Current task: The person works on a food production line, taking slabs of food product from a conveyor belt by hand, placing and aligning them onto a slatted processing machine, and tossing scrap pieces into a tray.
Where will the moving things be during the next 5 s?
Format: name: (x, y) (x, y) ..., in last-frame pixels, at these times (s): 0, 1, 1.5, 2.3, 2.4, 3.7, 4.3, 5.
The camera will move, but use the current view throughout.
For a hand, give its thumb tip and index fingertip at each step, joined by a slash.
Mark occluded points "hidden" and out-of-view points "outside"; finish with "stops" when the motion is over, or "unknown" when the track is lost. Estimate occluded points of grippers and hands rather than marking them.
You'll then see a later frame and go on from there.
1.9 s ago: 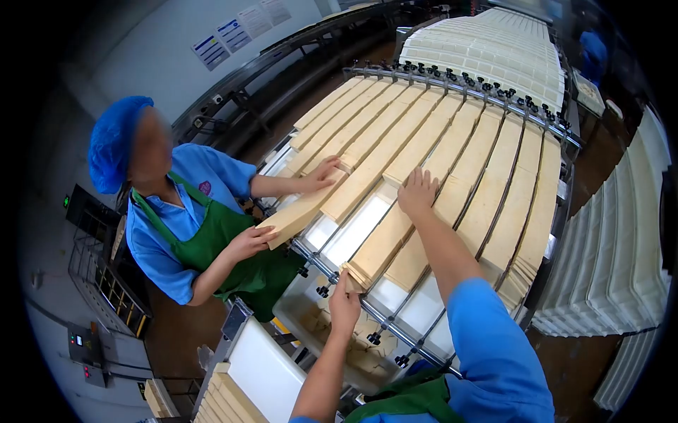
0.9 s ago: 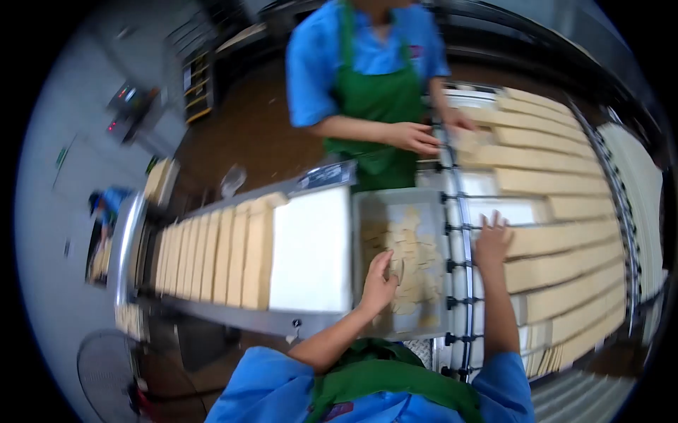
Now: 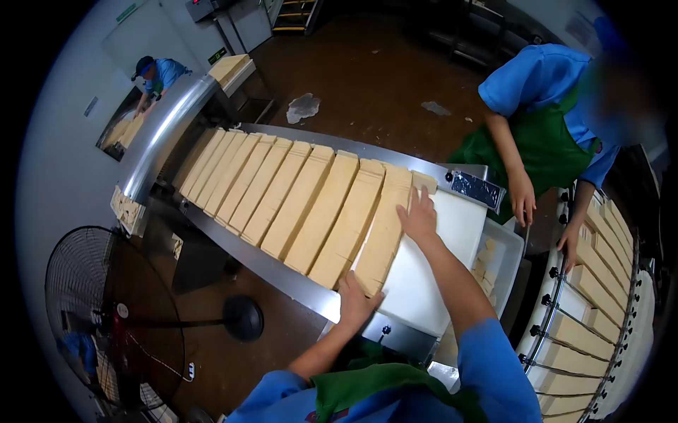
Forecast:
long beige slab of stacked slices: (386, 231) (536, 301) (585, 304) (589, 312) (585, 309) (595, 311) stops
long beige slab of stacked slices: hidden hidden hidden (591, 338) (591, 338) (377, 222) (436, 247) outside
left hand: (380, 294)/(351, 270) (472, 311)/(478, 283) (561, 293)/(574, 273) (562, 295)/(571, 283) (558, 296)/(566, 283) (365, 291)/(338, 273) (386, 306)/(370, 279) (485, 408)/(503, 407)
right hand: (399, 208)/(416, 189) (551, 283)/(565, 290) (591, 308)/(586, 312) (588, 304)/(593, 312) (586, 303)/(593, 312) (393, 202)/(409, 184) (443, 219)/(472, 212) (544, 414)/(539, 420)

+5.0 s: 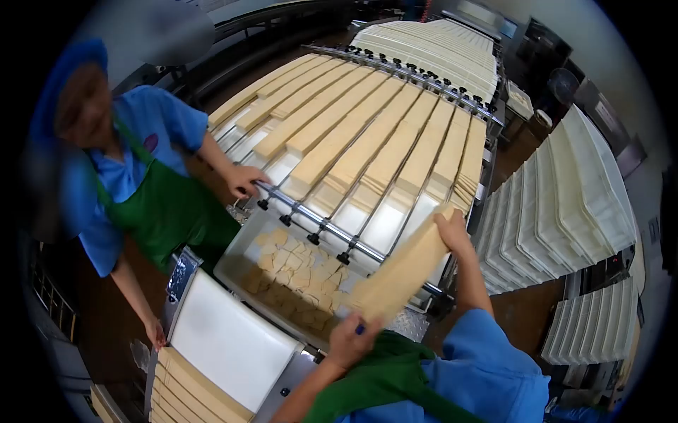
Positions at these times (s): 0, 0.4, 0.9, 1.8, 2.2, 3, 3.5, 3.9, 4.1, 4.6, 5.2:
long beige slab of stacked slices: (404, 271) (444, 260) (450, 244) (448, 238) (455, 223) stops
long beige slab of stacked slices: hidden hidden hidden (202, 392) (202, 392) (195, 389) (202, 382) (225, 346) (244, 326) (405, 264) (427, 224)
left hand: (372, 328)/(373, 312) (426, 329)/(442, 319) (426, 305)/(442, 293) (427, 289)/(427, 283) (315, 317)/(291, 308) (243, 407)/(230, 419) (251, 402)/(233, 412) (260, 384)/(242, 388) (264, 368)/(238, 369) (384, 322)/(363, 293) (406, 285)/(397, 262)
right hand: (433, 215)/(446, 213) (451, 208)/(459, 209) (458, 198)/(463, 193) (447, 189)/(460, 177) (367, 201)/(373, 187) (200, 358)/(188, 341) (172, 368)/(164, 351) (207, 318)/(211, 286) (238, 287)/(254, 258) (416, 212)/(431, 207) (429, 183)/(437, 183)

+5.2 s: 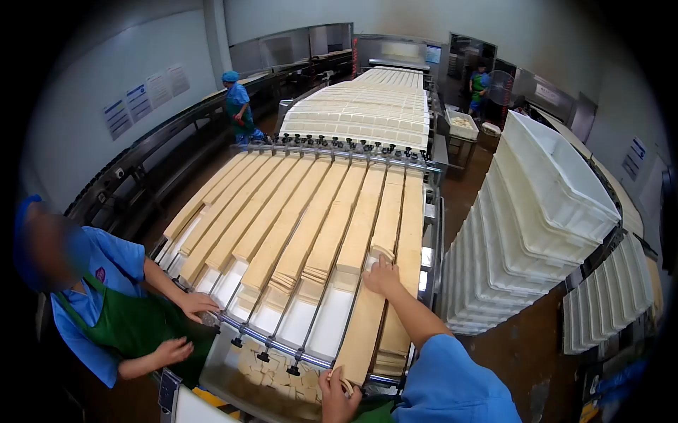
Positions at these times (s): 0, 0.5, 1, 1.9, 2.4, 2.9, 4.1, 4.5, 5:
long beige slab of stacked slices: (363, 323) (366, 314) (360, 299) stops
long beige slab of stacked slices: hidden hidden hidden outside outside outside (232, 410) (312, 348) (325, 319)
small beige scrap slices: (343, 384) (345, 363) hidden hidden hidden hidden hidden hidden hidden
small beige scrap slices: hidden hidden hidden hidden hidden hidden hidden (296, 397) (309, 369)
left hand: (354, 385)/(339, 367) (345, 370)/(332, 349) outside/(263, 416) outside outside outside outside (308, 402)/(285, 383) (321, 372)/(302, 355)
right hand: (365, 273)/(376, 266) (356, 282)/(372, 262) (305, 348)/(307, 321) (293, 368)/(286, 360) (260, 416)/(256, 414) outside (230, 375)/(243, 349) (331, 291)/(345, 284) (339, 269)/(349, 260)

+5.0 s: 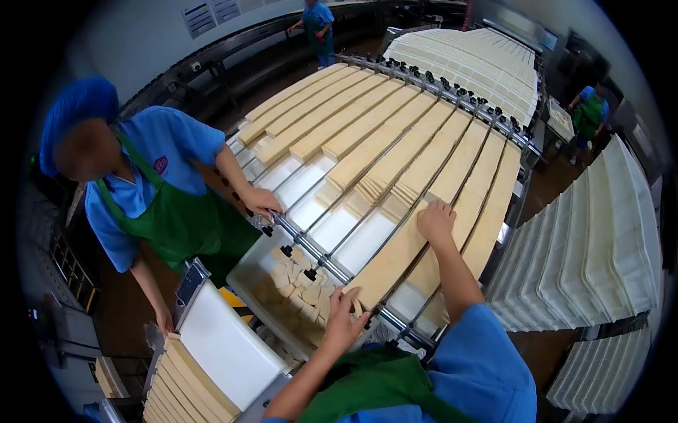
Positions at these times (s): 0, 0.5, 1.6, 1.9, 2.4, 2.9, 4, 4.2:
long beige slab of stacked slices: (393, 259) (411, 235) (396, 254) stops
long beige slab of stacked slices: hidden hidden (180, 399) (180, 399) (180, 399) (180, 399) (189, 384) (185, 387)
small beige scrap slices: (357, 307) (343, 298) hidden hidden hidden hidden hidden hidden
left hand: (367, 314)/(356, 289) (342, 308)/(335, 286) (295, 370)/(289, 362) (285, 373)/(281, 366) (267, 381)/(265, 373) (247, 387)/(244, 381) (245, 404)/(226, 410) (243, 403)/(226, 409)
right hand: (422, 211)/(433, 205) (366, 294)/(359, 286) (325, 305)/(331, 295) (325, 304)/(332, 295) (325, 305)/(332, 295) (306, 109)/(309, 69) (220, 337)/(217, 323) (198, 346)/(192, 326)

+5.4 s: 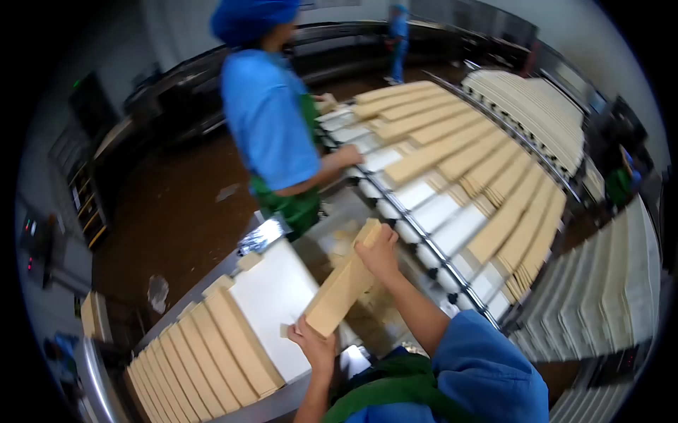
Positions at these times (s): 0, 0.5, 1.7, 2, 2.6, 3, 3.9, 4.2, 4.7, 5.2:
long beige slab of stacked slices: (344, 279) (446, 240) (482, 210) (477, 212) (477, 212) (477, 212) (477, 212) (477, 212) (477, 212) hidden
long beige slab of stacked slices: (244, 338) (244, 338) (244, 338) (244, 338) (261, 323) (270, 321) (368, 265) (426, 226) (436, 209) (454, 198)
left hand: (332, 330)/(303, 315) (425, 278)/(413, 250) (401, 274)/(390, 256) (331, 329)/(310, 321) (306, 369)/(277, 376) (312, 363)/(282, 369) (355, 322)/(328, 306) (405, 265)/(391, 235) (415, 242)/(406, 212) (426, 232)/(421, 208)
right hand: (360, 244)/(383, 225) (470, 205)/(477, 209) (445, 239)/(440, 221) (429, 248)/(432, 228) (363, 281)/(361, 260) (260, 300)/(257, 276) (378, 231)/(399, 211) (448, 192)/(460, 191) (458, 184)/(465, 186) (447, 189)/(451, 178)

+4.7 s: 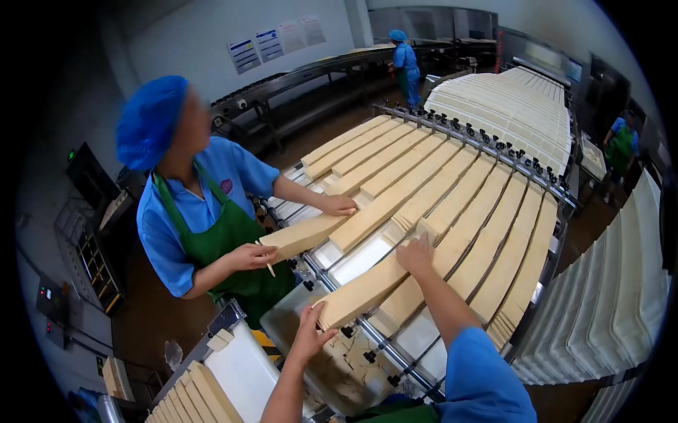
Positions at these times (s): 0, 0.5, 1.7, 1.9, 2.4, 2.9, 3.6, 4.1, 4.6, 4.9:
long beige slab of stacked slices: (367, 289) (380, 277) (388, 271) stops
long beige slab of stacked slices: hidden hidden (203, 417) (203, 417) (203, 417) (203, 417) (203, 417) (203, 417) (193, 408) (189, 405)
left hand: (337, 332)/(323, 303) (355, 317)/(346, 292) (326, 415)/(326, 405) (327, 410)/(326, 401) (327, 406)/(326, 398) (328, 410)/(330, 401) outside/(302, 422) outside outside outside
right hand: (403, 245)/(416, 242) (377, 264)/(383, 248) (342, 311)/(341, 306) (342, 313)/(341, 306) (352, 306)/(350, 301) (352, 307)/(351, 304) (351, 309)/(348, 305) (299, 364)/(293, 353) (235, 384)/(231, 368) (207, 375)/(203, 357)

